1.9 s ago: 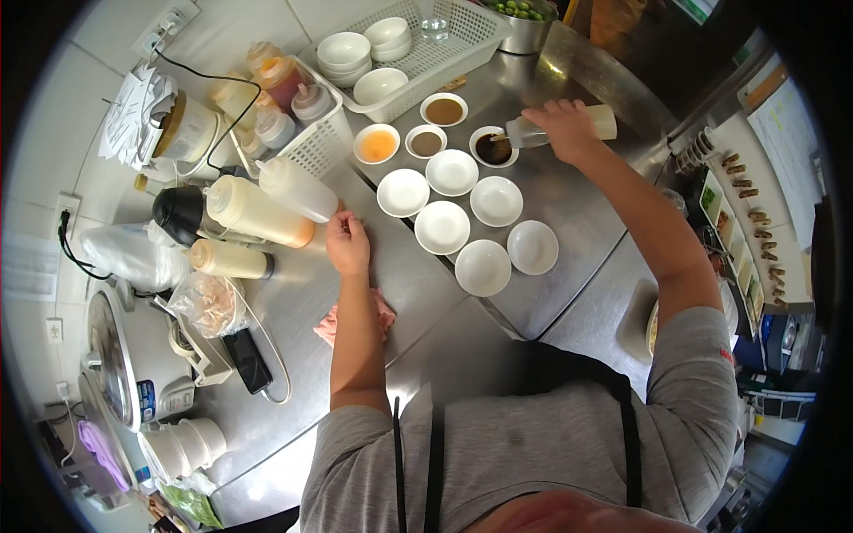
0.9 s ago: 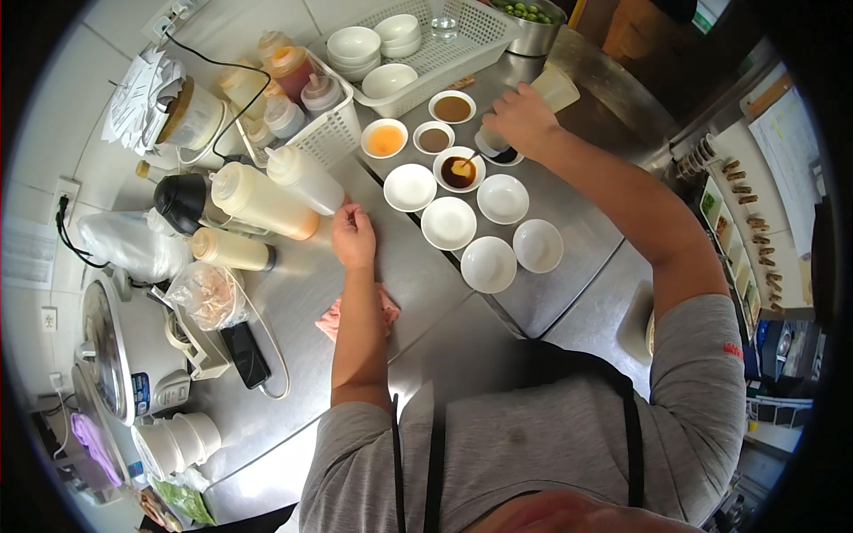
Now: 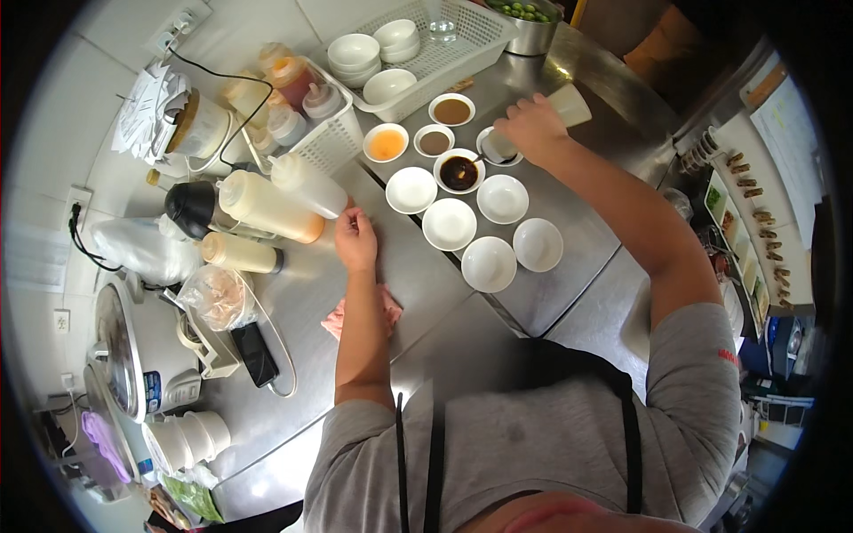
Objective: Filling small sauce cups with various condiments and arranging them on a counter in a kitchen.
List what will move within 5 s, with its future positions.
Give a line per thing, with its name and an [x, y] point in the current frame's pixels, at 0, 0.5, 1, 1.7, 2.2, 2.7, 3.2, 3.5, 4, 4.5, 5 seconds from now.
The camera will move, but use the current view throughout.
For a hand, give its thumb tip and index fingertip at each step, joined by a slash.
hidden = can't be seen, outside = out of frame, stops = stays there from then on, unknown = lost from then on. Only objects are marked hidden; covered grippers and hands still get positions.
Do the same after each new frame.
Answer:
small squeeze bottle of dark soy sauce: [536, 123] [466, 118] [198, 98] [262, 122] stops
first pinch of shredded ginger: hidden hidden hidden hidden hidden hidden [778, 334] [801, 227] [504, 138] [496, 143] [496, 143]
left hand: [360, 211]/[360, 209] [476, 126]/[439, 99] [189, 81]/[155, 97] [242, 70]/[209, 63] [225, 197]/[206, 190] [242, 206]/[216, 200] [279, 257]/[264, 244] [330, 266]/[316, 253] [349, 264]/[336, 256] [345, 262]/[335, 254] [327, 255]/[313, 247]
right hand: [523, 133]/[514, 128] [481, 147]/[485, 91] [607, 139]/[610, 111] [736, 207]/[737, 204] [758, 326]/[759, 329] [756, 320]/[756, 321] [774, 324]/[771, 328] [798, 226]/[796, 219] [507, 136]/[507, 128] [609, 87]/[610, 83] [767, 308]/[766, 308]

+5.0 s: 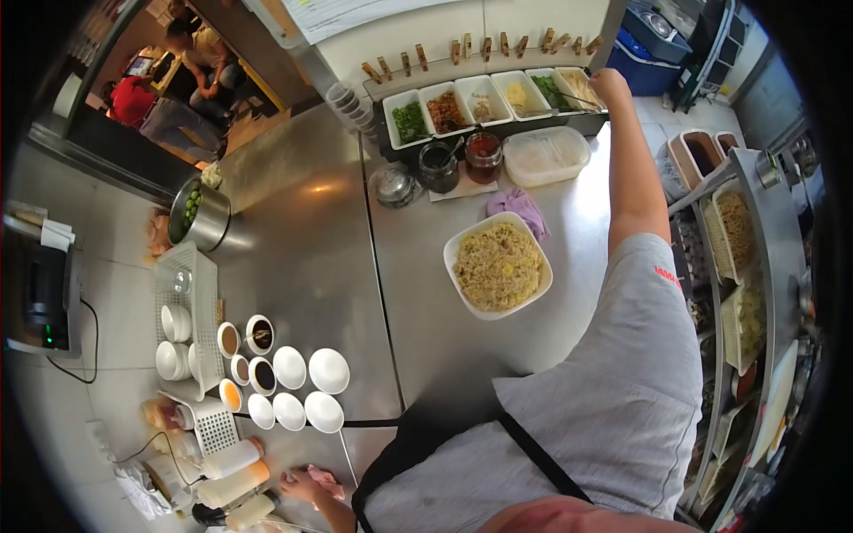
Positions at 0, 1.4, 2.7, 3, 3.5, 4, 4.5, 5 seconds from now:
second pinch of shredded ginger: hidden [497, 29] [258, 377] stops
large squeeze bottle of light brown sauce: [150, 413] [150, 413] [150, 413] [150, 413] [150, 413] [162, 410] [115, 418] [229, 361]
left hand: [290, 469]/[281, 471] [307, 475]/[297, 479] [311, 470]/[303, 472] [308, 470]/[299, 474] [179, 420]/[171, 420] [147, 396]/[154, 405] [107, 413]/[94, 424] [256, 415]/[222, 416]
right hand: [589, 72]/[589, 72] [504, 31]/[498, 30] [262, 370]/[264, 368] [378, 425]/[379, 421] [452, 381]/[450, 377] [442, 379]/[445, 374] [270, 405]/[275, 403] [208, 349]/[209, 359]

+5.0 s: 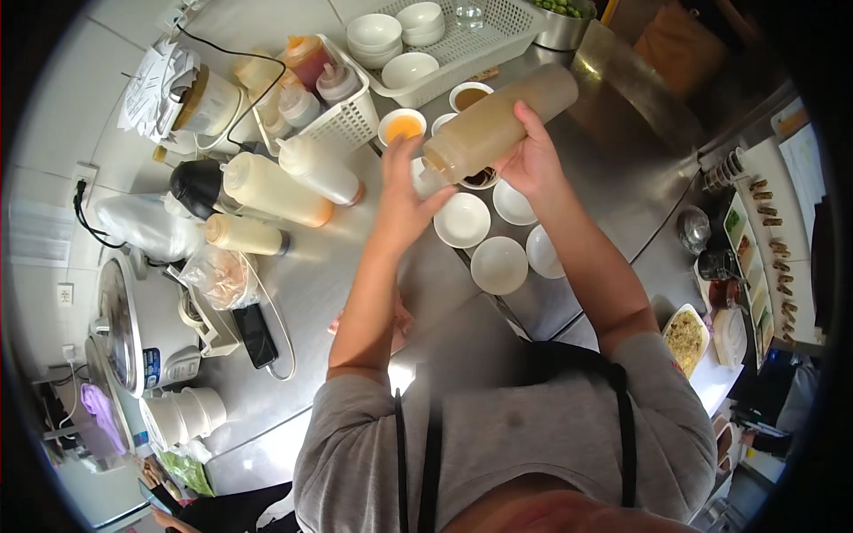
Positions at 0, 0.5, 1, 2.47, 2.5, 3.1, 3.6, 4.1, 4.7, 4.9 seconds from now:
large squeeze bottle of light brown sauce: [500, 123] [474, 104] [475, 104] [483, 86] [468, 69] [279, 37] [293, 34] stops
large squeeze bottle of orange sauce: [277, 191] [277, 191] [277, 191] [277, 191] [277, 191] [277, 191] [283, 202] [483, 305] [605, 167] [601, 157]
left hand: [447, 184]/[414, 137] [415, 202]/[403, 188] [411, 201]/[404, 189] [433, 108]/[389, 80] [402, 81]/[362, 61] [271, 3]/[236, 7] [270, 177]/[240, 156] [472, 318]/[473, 275] [442, 280]/[435, 249] [414, 294]/[405, 268]
right hand: [527, 95]/[494, 94] [454, 120]/[473, 91] [456, 112]/[474, 88] [523, 90]/[487, 83] [511, 77]/[477, 74] [602, 180]/[601, 157] [620, 200]/[614, 181] [523, 249]/[462, 282] [616, 156]/[622, 148] [600, 149]/[620, 141]

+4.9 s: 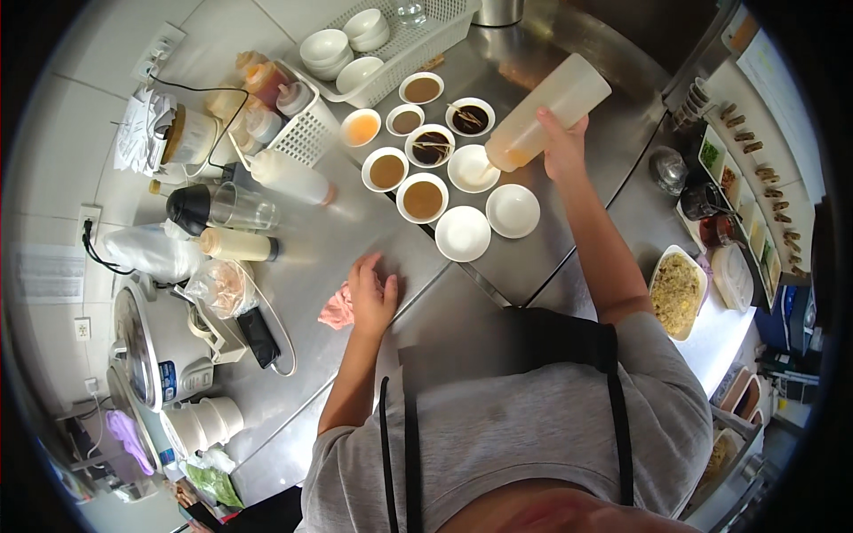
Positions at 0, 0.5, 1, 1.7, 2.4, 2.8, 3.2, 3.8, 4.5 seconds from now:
large squeeze bottle of orange sauce: [546, 113] [531, 90] [546, 92] [536, 140] [289, 228] [233, 248] [253, 213] stops
squeeze bottle of gray-brown sauce: [293, 99] [293, 99] [293, 99] [293, 99] [293, 99] [293, 99] [293, 99] [283, 98] [480, 128]
left hand: [391, 276]/[378, 253] [386, 278]/[376, 261] [387, 272]/[380, 257] [447, 234]/[419, 201] [291, 242]/[221, 207] [233, 228]/[196, 223] [231, 173]/[191, 175] [304, 85]/[272, 82] [476, 130]/[424, 73]
right hand: [541, 105]/[564, 95] [516, 90]/[545, 67] [538, 85]/[561, 74] [570, 125]/[541, 112] [511, 182]/[481, 165] [606, 167]/[588, 153] [623, 185]/[616, 175] [612, 190]/[606, 178] [558, 178]/[510, 188]

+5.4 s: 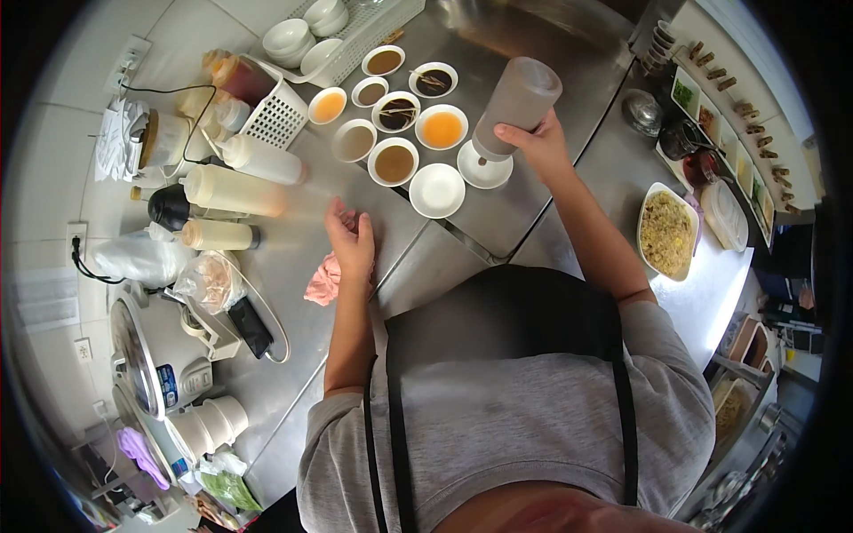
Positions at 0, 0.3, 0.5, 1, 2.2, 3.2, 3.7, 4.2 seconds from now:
squeeze bottle of gray-brown sauce: [516, 108] [520, 107] [520, 106] [520, 110] [428, 167] [461, 118] [452, 150] [458, 133]
left hand: [365, 213]/[338, 195] [368, 210]/[343, 194] [369, 210]/[345, 194] [371, 210]/[348, 193] [461, 213]/[424, 182] [462, 216]/[417, 175] stops
right hand: [498, 124]/[515, 92] [504, 120]/[519, 92] [505, 117]/[517, 91] [504, 119]/[526, 90] [426, 188]/[434, 138] [441, 153]/[465, 93] [438, 172]/[455, 120] [441, 164]/[459, 109]

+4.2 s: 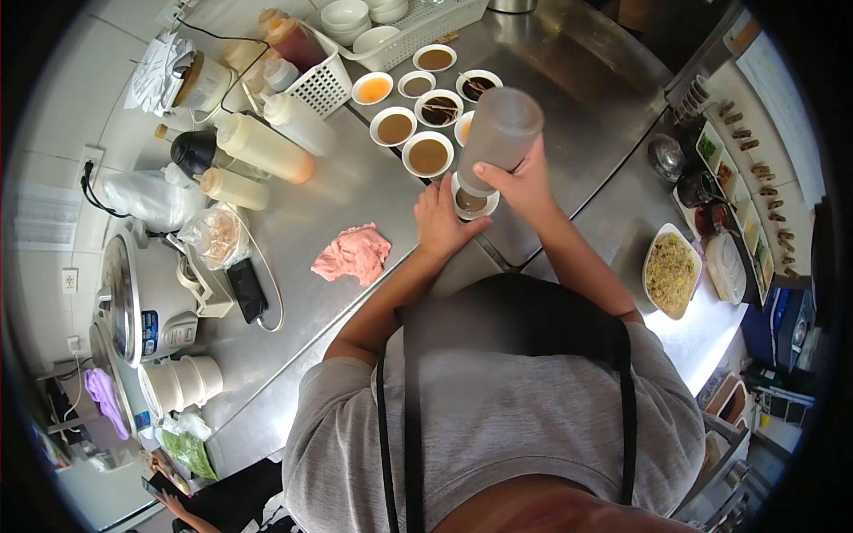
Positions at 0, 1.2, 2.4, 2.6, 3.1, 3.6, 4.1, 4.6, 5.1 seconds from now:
squeeze bottle of gray-brown sauce: [498, 139] [489, 157] [489, 161] [483, 155] [451, 145] [523, 114] [511, 113] [326, 169] [276, 223]
left hand: [484, 218]/[448, 170] [493, 217]/[448, 165] [449, 159]/[472, 141] [442, 153]/[468, 140] [440, 143]/[437, 123] [509, 109]/[509, 101] [508, 112]/[495, 97] [306, 174]/[330, 154] [282, 212]/[292, 199]
right hand: [479, 163]/[505, 117] [479, 175]/[501, 130] [475, 189]/[494, 133] [472, 183]/[489, 130] [460, 152]/[460, 102] [533, 101]/[528, 95] [538, 92]/[522, 86] [495, 52]/[493, 47] [469, 41]/[461, 37]

